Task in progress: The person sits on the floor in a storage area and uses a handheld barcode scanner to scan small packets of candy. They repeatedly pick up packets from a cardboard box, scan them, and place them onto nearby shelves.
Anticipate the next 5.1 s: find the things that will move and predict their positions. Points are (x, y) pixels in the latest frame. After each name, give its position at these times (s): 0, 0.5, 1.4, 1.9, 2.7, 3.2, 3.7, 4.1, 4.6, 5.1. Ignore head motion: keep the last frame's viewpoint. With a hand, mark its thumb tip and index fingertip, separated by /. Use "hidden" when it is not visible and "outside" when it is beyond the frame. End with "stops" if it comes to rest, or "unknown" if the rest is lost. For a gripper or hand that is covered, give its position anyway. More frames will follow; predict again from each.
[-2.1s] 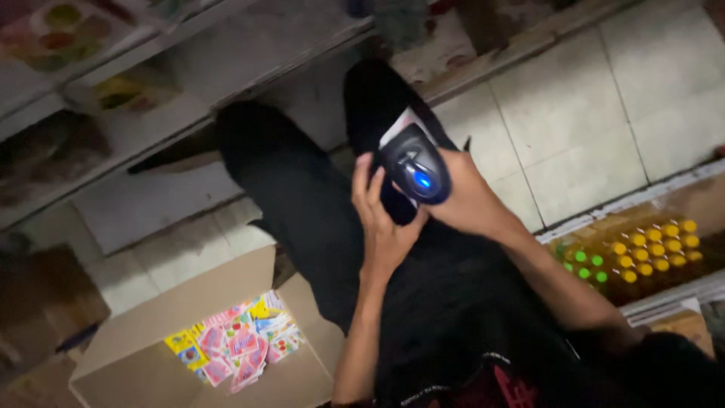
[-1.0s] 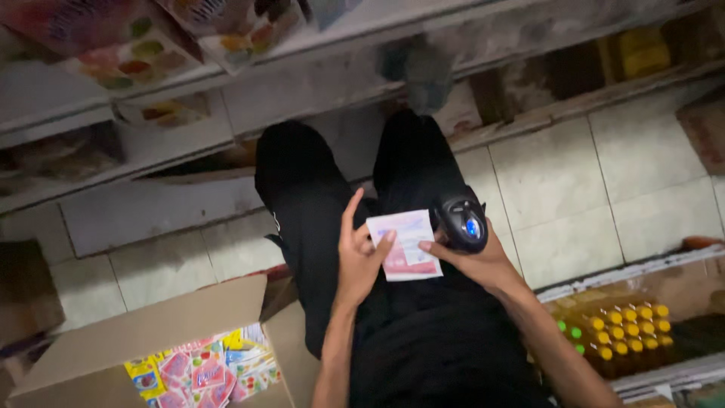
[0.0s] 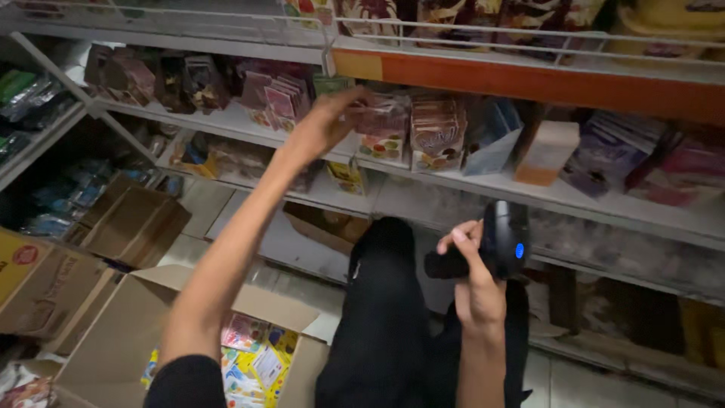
black handheld barcode scanner: (502, 240) (532, 249) (361, 398) (367, 394) (547, 334) outside (638, 406) (592, 382) (598, 389) (601, 390)
pink jelly packet: (372, 113) (388, 141) hidden hidden hidden hidden hidden hidden hidden hidden
pink jelly packets: hidden hidden (233, 351) (250, 361) (480, 305) (579, 358) (560, 387) (496, 368) (525, 372) (574, 369)
left hand: (366, 122)/(373, 101) (397, 153)/(394, 127) (236, 344)/(221, 345) (266, 369)/(256, 363) (462, 322)/(456, 302) (545, 353)/(551, 327) (524, 323)/(529, 321) (504, 328)/(511, 326) (508, 321)/(516, 320) (502, 322)/(507, 304)
right hand: (456, 233)/(473, 245) (482, 244)/(504, 253) outside outside (506, 335)/(518, 324) (609, 383)/(634, 376) (610, 407)/(627, 397) (563, 384)/(581, 366) (580, 395)/(600, 377) (582, 396)/(601, 384)

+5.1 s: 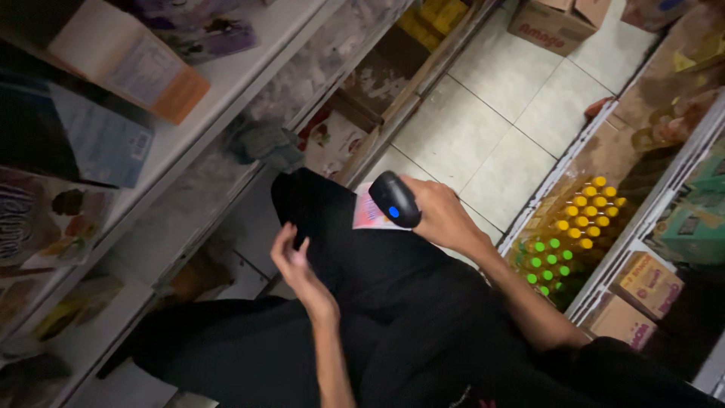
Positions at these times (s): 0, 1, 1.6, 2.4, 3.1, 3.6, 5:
black handheld barcode scanner: (394, 199) (332, 308) (348, 322) (344, 285) (288, 293) (217, 308) (195, 263)
pink jelly packets: (372, 209) (248, 339) (255, 357) (293, 346) (235, 387) outside outside
left hand: (308, 248)/(297, 224) (265, 341)/(218, 334) (274, 357)/(240, 355) (300, 352)/(251, 346) outside/(216, 385) outside (8, 391)/outside
right hand: (392, 217)/(390, 196) (328, 345)/(334, 340) (351, 363)/(349, 355) (334, 328)/(320, 300) (278, 344)/(264, 315) (205, 356)/(200, 345) (195, 305)/(190, 295)

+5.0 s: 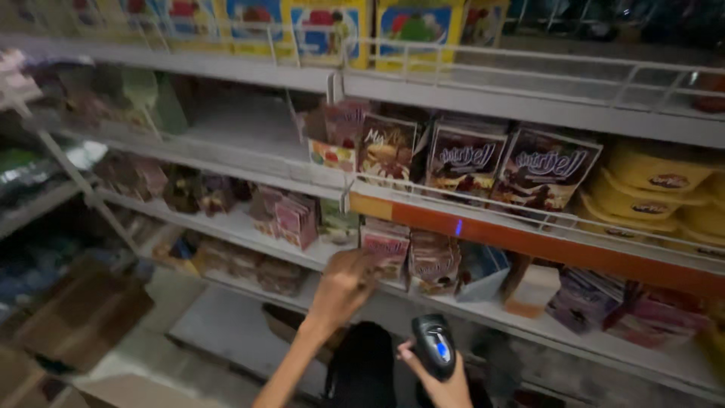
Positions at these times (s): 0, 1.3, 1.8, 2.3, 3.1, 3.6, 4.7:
black handheld barcode scanner: (434, 346) outside outside outside outside outside outside
left hand: (375, 284)/(375, 264) outside outside outside outside outside outside
right hand: (406, 355)/(408, 348) outside outside outside outside outside outside

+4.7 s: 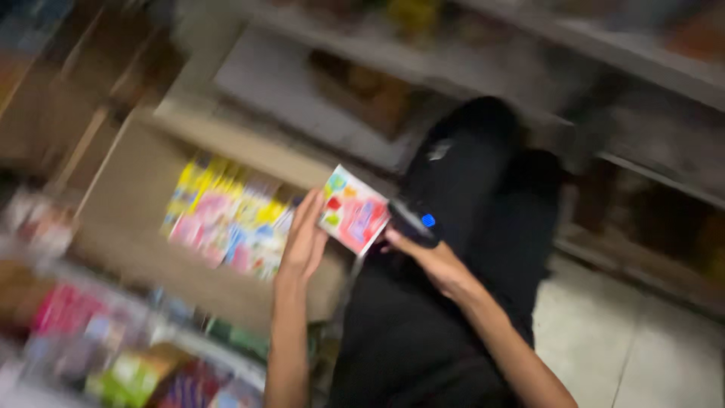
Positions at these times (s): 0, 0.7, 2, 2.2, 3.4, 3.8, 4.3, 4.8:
black handheld barcode scanner: (415, 223) (677, 349) (585, 383) (571, 360) (536, 264) (537, 256) (548, 240) (605, 191)
pink jelly packets: (355, 210) (629, 356) outside outside (584, 221) (572, 200) (586, 171) (586, 139)
left hand: (319, 201)/(323, 188) (462, 223)/(450, 216) (500, 302)/(514, 287) (517, 342)/(544, 322) (507, 218)/(500, 184) (498, 206)/(494, 186) (513, 172)/(501, 159) (520, 143)/(509, 131)
right hand: (393, 236)/(385, 229) (617, 345)/(618, 329) (548, 396)/(573, 371) (552, 381)/(564, 352) (509, 275)/(517, 267) (506, 260)/(511, 271) (522, 240)/(525, 247) (558, 180)/(576, 170)

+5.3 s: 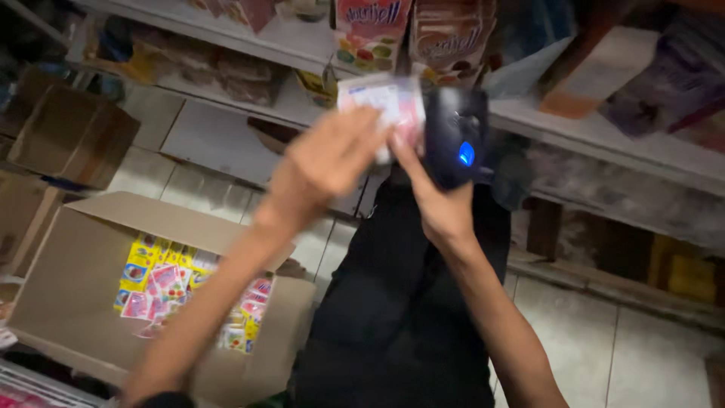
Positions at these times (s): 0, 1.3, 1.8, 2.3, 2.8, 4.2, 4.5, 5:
black handheld barcode scanner: (455, 136) (555, 232) (456, 264) (488, 285) (433, 248) (266, 292) (310, 268) outside
pink jelly packets: (382, 111) hidden (386, 47) stops
pink jelly packet: hidden hidden hidden hidden hidden (223, 277) (256, 274) (491, 406)
right hand: (399, 153)/(413, 143) (478, 233)/(469, 224) (405, 271)/(404, 260) (439, 285)/(440, 262) (398, 271)/(403, 260) (230, 306)/(210, 265) (317, 289)/(308, 266) outside/(545, 399)

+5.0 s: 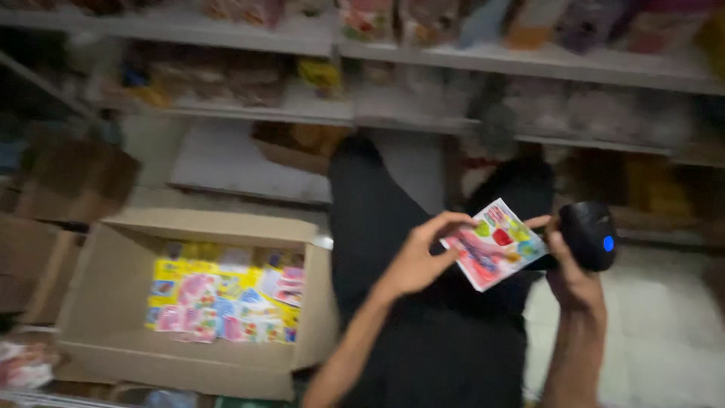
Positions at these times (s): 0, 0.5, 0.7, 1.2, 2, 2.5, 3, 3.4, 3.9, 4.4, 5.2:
black handheld barcode scanner: (587, 235) (602, 256) (548, 213) (518, 196) (586, 232) (622, 234) (528, 188) (479, 130) (465, 107) (506, 101) (463, 114)
pink jelly packet: (494, 244) (499, 251) (525, 236) (475, 138) (519, 173) (508, 217) (482, 176) (418, 109) outside outside outside
left hand: (461, 253)/(473, 227) (445, 241)/(433, 200) (454, 244)/(442, 201) (462, 152)/(452, 118) (493, 165)/(502, 158) (511, 181)/(517, 170) (465, 179)/(454, 149) (415, 157)/(426, 129) (334, 20)/outside outside (379, 21)/(376, 5)
right hand: (540, 240)/(535, 234) (525, 255)/(546, 257) (522, 228)/(533, 216) (486, 203)/(489, 206) (551, 212)/(562, 222) (586, 223)/(590, 218) (494, 213)/(501, 208) (436, 150)/(449, 138) (424, 121)/(437, 122) (459, 117)/(478, 115) (423, 135)/(428, 130)

